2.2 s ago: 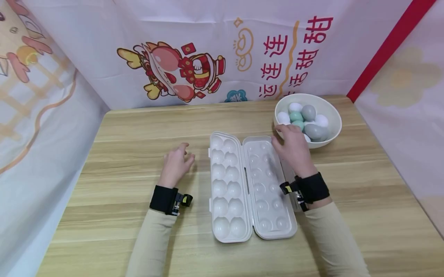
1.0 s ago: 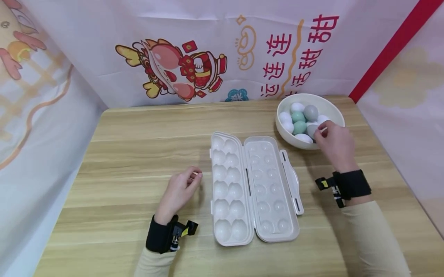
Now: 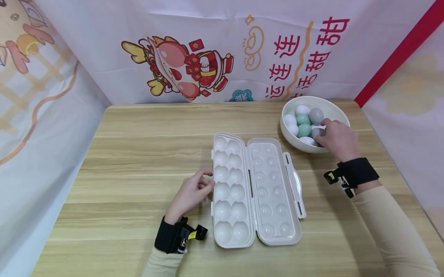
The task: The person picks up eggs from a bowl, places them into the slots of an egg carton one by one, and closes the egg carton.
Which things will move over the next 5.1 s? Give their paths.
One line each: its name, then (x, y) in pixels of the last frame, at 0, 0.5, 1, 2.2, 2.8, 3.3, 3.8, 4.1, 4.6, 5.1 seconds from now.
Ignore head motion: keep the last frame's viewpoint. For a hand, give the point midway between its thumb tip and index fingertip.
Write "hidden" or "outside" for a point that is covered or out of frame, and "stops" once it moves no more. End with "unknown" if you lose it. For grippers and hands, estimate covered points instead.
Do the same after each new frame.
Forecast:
gray egg: (316, 133) (316, 133) (316, 133) (318, 134) (317, 135) (321, 137) (324, 130) (318, 122) (305, 109) (291, 110)
left hand: (211, 180) (207, 182) (212, 187) (217, 188) stops
right hand: (316, 131) (315, 132) (314, 133) (315, 138) (310, 134) (317, 137) (317, 135) (310, 127) (297, 115) (282, 115)

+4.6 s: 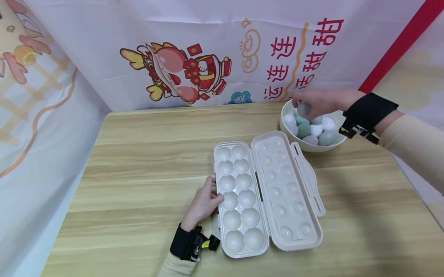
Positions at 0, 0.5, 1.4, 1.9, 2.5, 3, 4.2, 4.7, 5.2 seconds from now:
gray egg: (303, 109) (289, 110) (264, 127) (252, 136) (236, 146) (226, 151) (222, 153) stops
right hand: (295, 115) (281, 116) (258, 132) (246, 141) (232, 150) (222, 155) stops

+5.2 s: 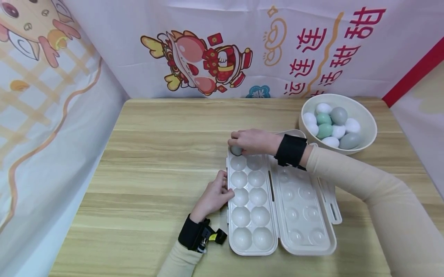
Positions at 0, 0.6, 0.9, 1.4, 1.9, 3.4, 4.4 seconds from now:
right hand: (233, 151) (244, 144) (254, 138) (264, 126) (281, 116) (328, 113) (327, 121)

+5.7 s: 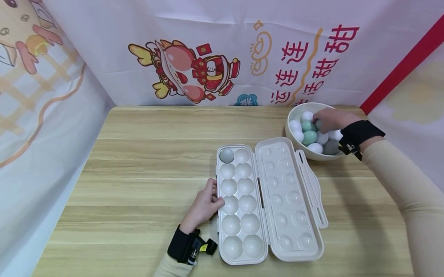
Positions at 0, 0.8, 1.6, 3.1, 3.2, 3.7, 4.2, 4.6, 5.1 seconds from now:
gray egg: (321, 124) (322, 124) (305, 124) (271, 135) (268, 136) (252, 145) (240, 154) stops
right hand: (314, 128) (316, 128) (299, 129) (266, 141) (264, 142) (247, 149) (237, 155) stops

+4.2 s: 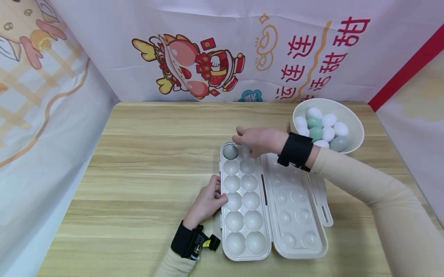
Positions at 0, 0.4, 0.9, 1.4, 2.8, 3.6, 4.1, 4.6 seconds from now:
right hand: (241, 152) (237, 153) (238, 152) (237, 154) (264, 127) (297, 128) (295, 133) (297, 134)

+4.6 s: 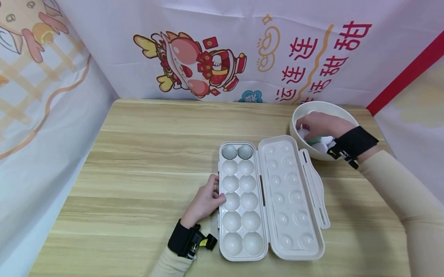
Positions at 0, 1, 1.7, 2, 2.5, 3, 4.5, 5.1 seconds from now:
white egg: (303, 133) (310, 128) (289, 132) (277, 138) (263, 146) (251, 154) (229, 167) (230, 166)
right hand: (296, 136) (305, 131) (287, 134) (275, 140) (261, 147) (249, 155) (229, 168) (236, 161)

